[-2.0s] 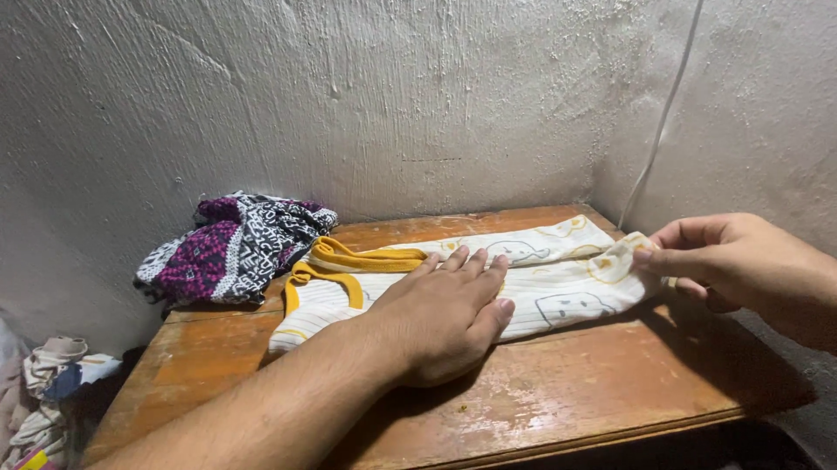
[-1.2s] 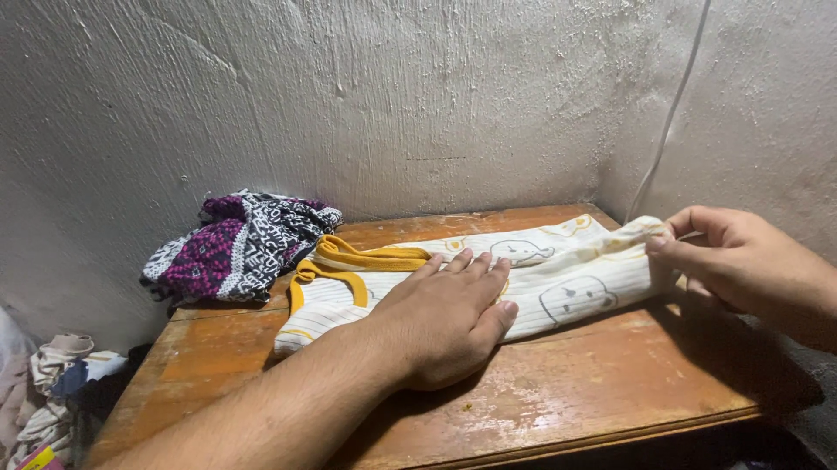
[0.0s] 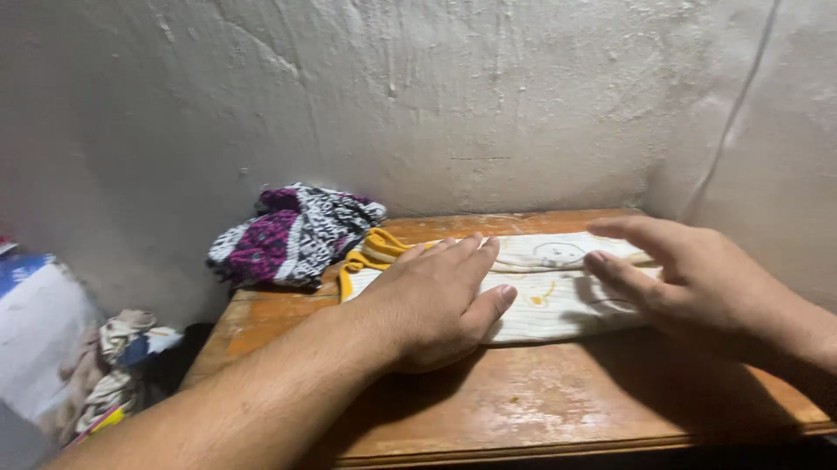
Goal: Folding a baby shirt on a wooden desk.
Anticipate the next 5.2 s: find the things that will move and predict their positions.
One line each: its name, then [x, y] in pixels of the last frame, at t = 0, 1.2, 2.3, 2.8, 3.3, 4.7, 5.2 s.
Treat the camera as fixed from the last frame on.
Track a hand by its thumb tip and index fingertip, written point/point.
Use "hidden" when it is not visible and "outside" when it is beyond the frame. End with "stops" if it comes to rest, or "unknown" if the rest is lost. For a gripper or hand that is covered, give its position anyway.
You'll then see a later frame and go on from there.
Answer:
white baby shirt with yellow trim: [526, 285] [526, 285] [495, 285] [500, 289] [509, 294] [351, 296] [361, 298]
left hand: [507, 292]/[487, 243] [408, 316]/[392, 262] [412, 261]/[405, 240] [406, 260]/[409, 256] [403, 272]/[406, 265] [344, 280]/[337, 273] [350, 258]/[350, 239]
right hand: [590, 262]/[597, 233] [628, 307]/[617, 262] [639, 270]/[636, 251] [649, 267]/[650, 260] [662, 285]/[667, 273] [366, 257]/[373, 238] [371, 256]/[375, 230]

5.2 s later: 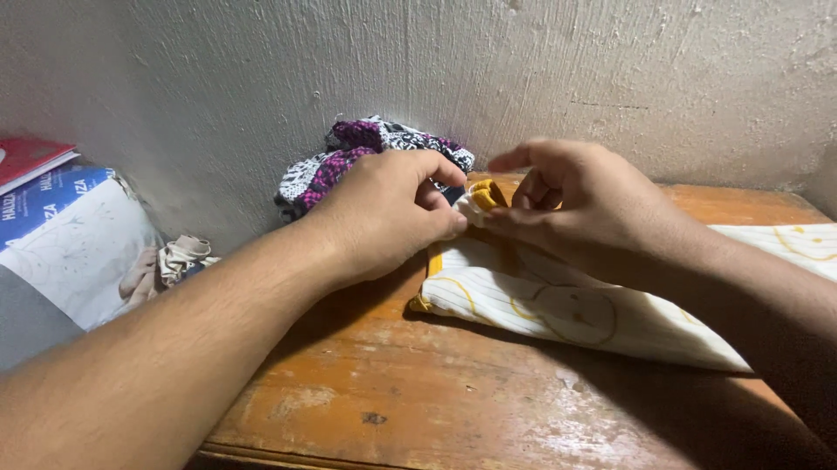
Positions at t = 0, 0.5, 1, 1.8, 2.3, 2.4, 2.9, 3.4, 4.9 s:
white baby shirt with yellow trim: [628, 307] [631, 310] [659, 338] [678, 291] [671, 291] [675, 292] [686, 295] [669, 295] [661, 295]
left hand: [460, 219]/[456, 193] [442, 212]/[444, 208] [451, 220]/[485, 201] [607, 287]/[573, 228] [612, 275]/[580, 249] [619, 279]/[581, 248] [621, 277]/[588, 264] [665, 301]/[638, 238] [598, 303]/[527, 274]
right hand: [488, 219]/[491, 186] [490, 234]/[479, 214] [498, 254]/[476, 245] [768, 288]/[753, 241] [749, 293]/[744, 242] [748, 293]/[745, 242] [820, 250]/[790, 232] [674, 277]/[640, 219] [712, 233]/[710, 211]

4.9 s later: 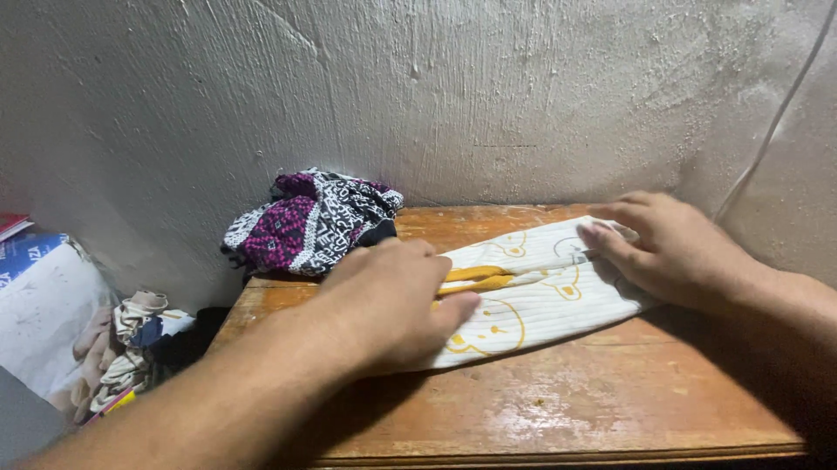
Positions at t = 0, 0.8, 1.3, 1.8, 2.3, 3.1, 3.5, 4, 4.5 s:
white baby shirt with yellow trim: [530, 290] [503, 313] [505, 328] [520, 317] [513, 323] [528, 345] [539, 347] [519, 280] [511, 282]
left hand: [477, 301]/[435, 285] [443, 310]/[420, 313] [464, 330]/[478, 290] [476, 335]/[485, 288] [451, 330]/[473, 297] [433, 405]/[486, 382] [459, 418]/[501, 395] [468, 280]/[479, 304] [482, 274]/[472, 310]
right hand: [585, 237]/[591, 219] [561, 257]/[565, 237] [529, 259]/[512, 238] [505, 245]/[483, 235] [539, 303]/[499, 273] [695, 458]/[593, 399] [644, 449]/[583, 415] [586, 293]/[564, 291] [557, 284]/[567, 286]

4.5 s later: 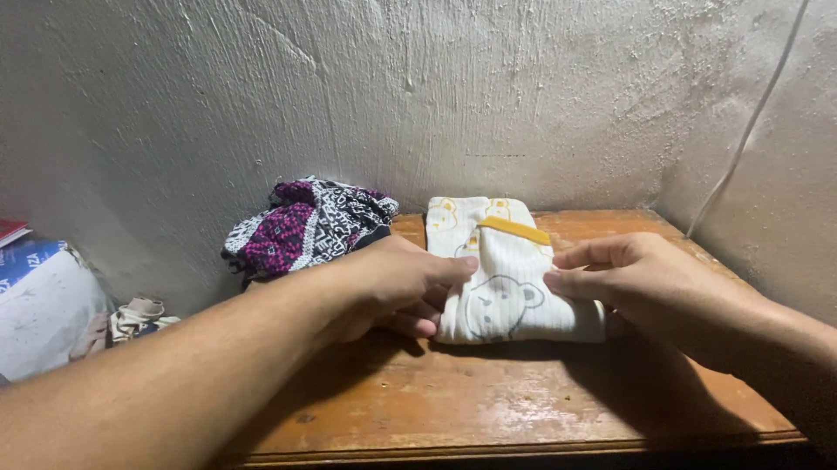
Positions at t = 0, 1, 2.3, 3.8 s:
white baby shirt with yellow trim: [504, 277] [501, 284] [486, 277] [508, 294]
left hand: [476, 269]/[467, 304] [451, 261]/[449, 283] [498, 299]/[470, 241] [502, 298]/[482, 240]
right hand: [547, 279]/[557, 281] [530, 260]/[538, 275] [516, 309]/[492, 263] [547, 277]/[526, 249]

